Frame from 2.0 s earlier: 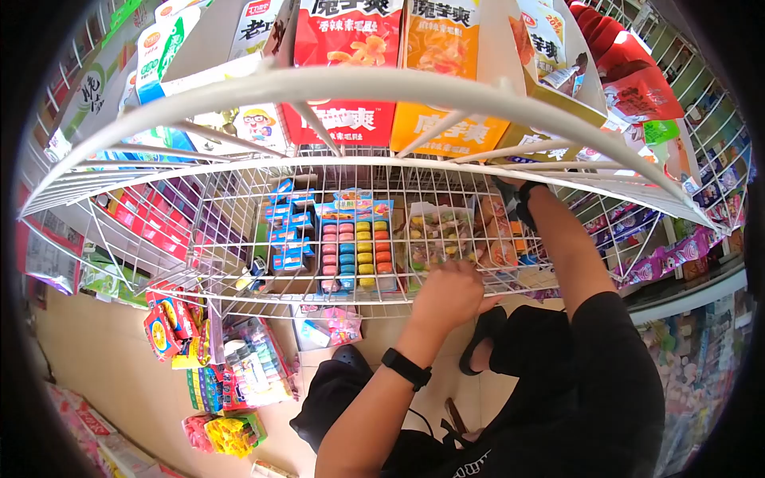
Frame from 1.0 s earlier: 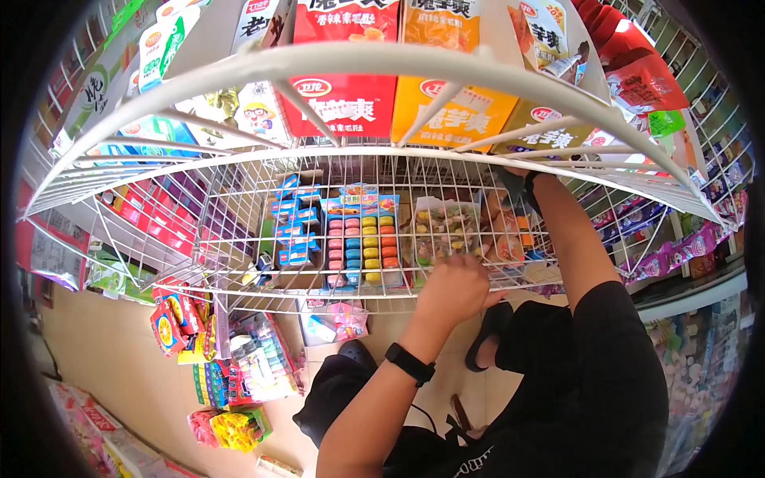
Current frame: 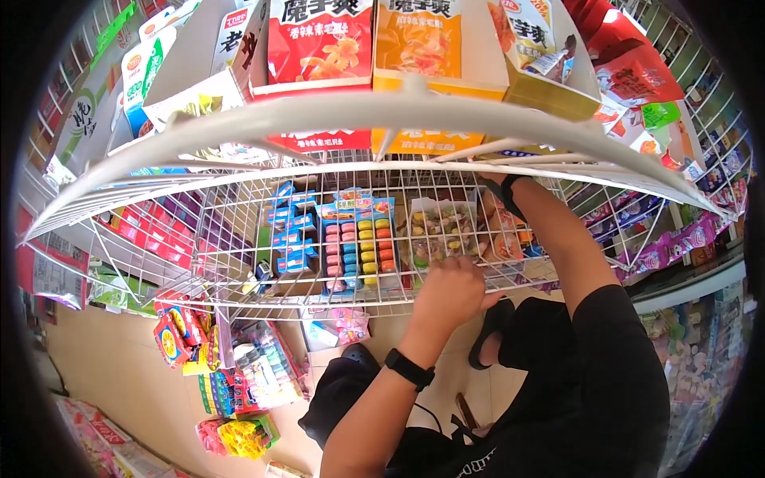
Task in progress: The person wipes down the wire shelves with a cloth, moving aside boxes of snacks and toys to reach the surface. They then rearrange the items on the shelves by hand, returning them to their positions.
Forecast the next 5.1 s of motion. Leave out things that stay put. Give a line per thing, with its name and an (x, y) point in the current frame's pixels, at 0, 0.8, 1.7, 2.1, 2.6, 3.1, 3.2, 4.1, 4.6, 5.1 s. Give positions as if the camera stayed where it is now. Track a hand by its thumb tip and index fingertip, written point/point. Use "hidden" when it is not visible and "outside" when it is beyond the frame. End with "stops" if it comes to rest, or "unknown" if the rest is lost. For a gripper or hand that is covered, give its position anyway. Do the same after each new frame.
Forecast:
dark gray-green cloth: (495, 188) (503, 198) (489, 193) (496, 200) (489, 196) (479, 194) (480, 195) (477, 183) (475, 176) (472, 179)
right hand: (475, 149)/(478, 145) (492, 204)/(498, 200) (484, 180)/(484, 163) (479, 166)/(481, 158) (491, 182)/(492, 179) (475, 175)/(481, 163) (471, 175)/(478, 162) (474, 133)/(481, 123) (463, 144)/(466, 133) (463, 128)/(468, 120)

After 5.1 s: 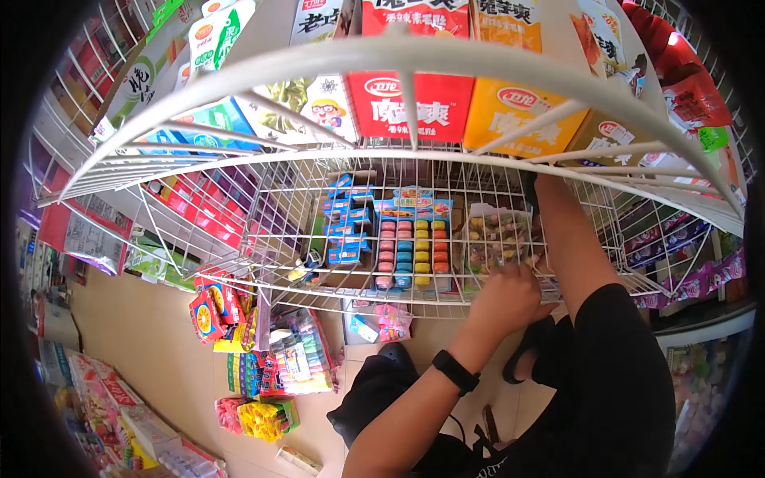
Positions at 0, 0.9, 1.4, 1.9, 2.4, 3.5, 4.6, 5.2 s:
dark gray-green cloth: (530, 189) (556, 195) (539, 188) (537, 189) (542, 178) (515, 180) (536, 177) (516, 184)
right hand: (525, 137)/(530, 129) (560, 160)/(559, 152) (545, 139)/(553, 133) (536, 205)/(529, 187) (519, 190)/(519, 169) (513, 166)/(514, 156) (520, 193)/(514, 173) (505, 164)/(504, 153)

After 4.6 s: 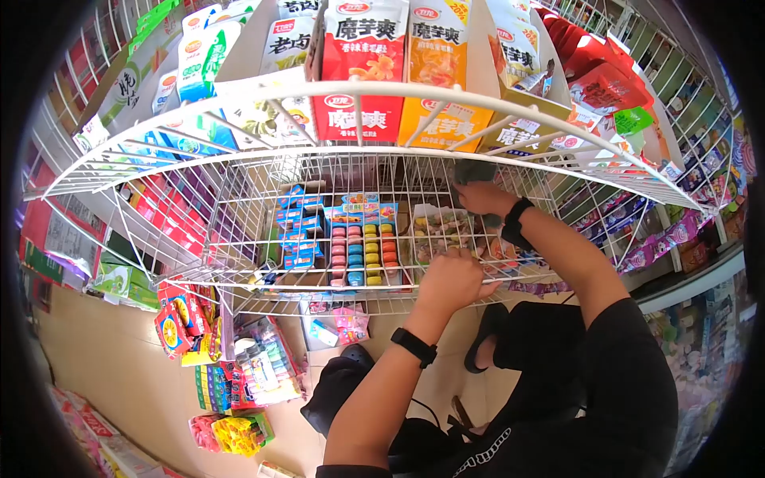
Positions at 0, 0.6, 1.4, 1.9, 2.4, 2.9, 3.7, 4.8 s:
dark gray-green cloth: (475, 176) (456, 184) (457, 183) (461, 184) (465, 185) (462, 189) (450, 185) (430, 180)
right hand: (460, 191)/(454, 174) (445, 167)/(444, 157) (451, 155)/(449, 147) unknown

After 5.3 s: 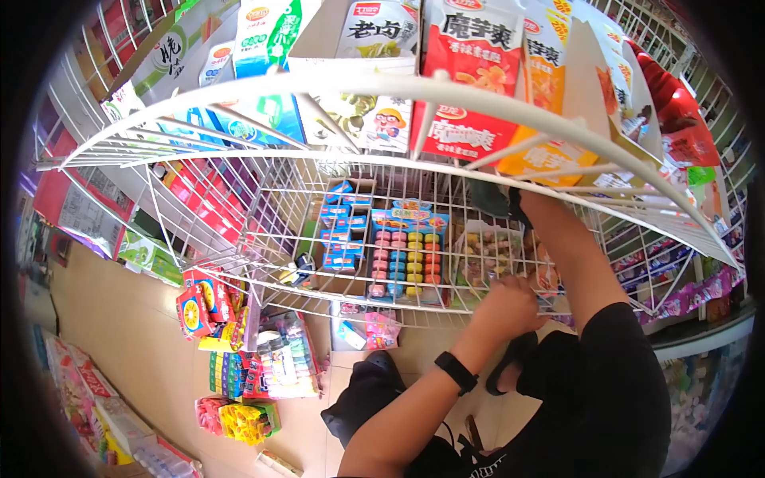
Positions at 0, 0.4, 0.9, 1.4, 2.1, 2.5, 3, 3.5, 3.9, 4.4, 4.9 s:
dark gray-green cloth: (488, 197) (478, 200) (484, 194) (475, 194) (502, 199) (466, 187) (491, 204) (471, 194) (458, 187) (456, 190) (454, 192)
right hand: (483, 148)/(487, 144) (473, 161)/(476, 156) (490, 157)/(490, 154) (475, 165)/(477, 162) (487, 149)/(488, 144) (476, 168)/(474, 160) (500, 159)/(494, 143) (455, 155)/(457, 144) (463, 197)/(454, 190) (483, 147)/(484, 145) (465, 184)/(459, 179)

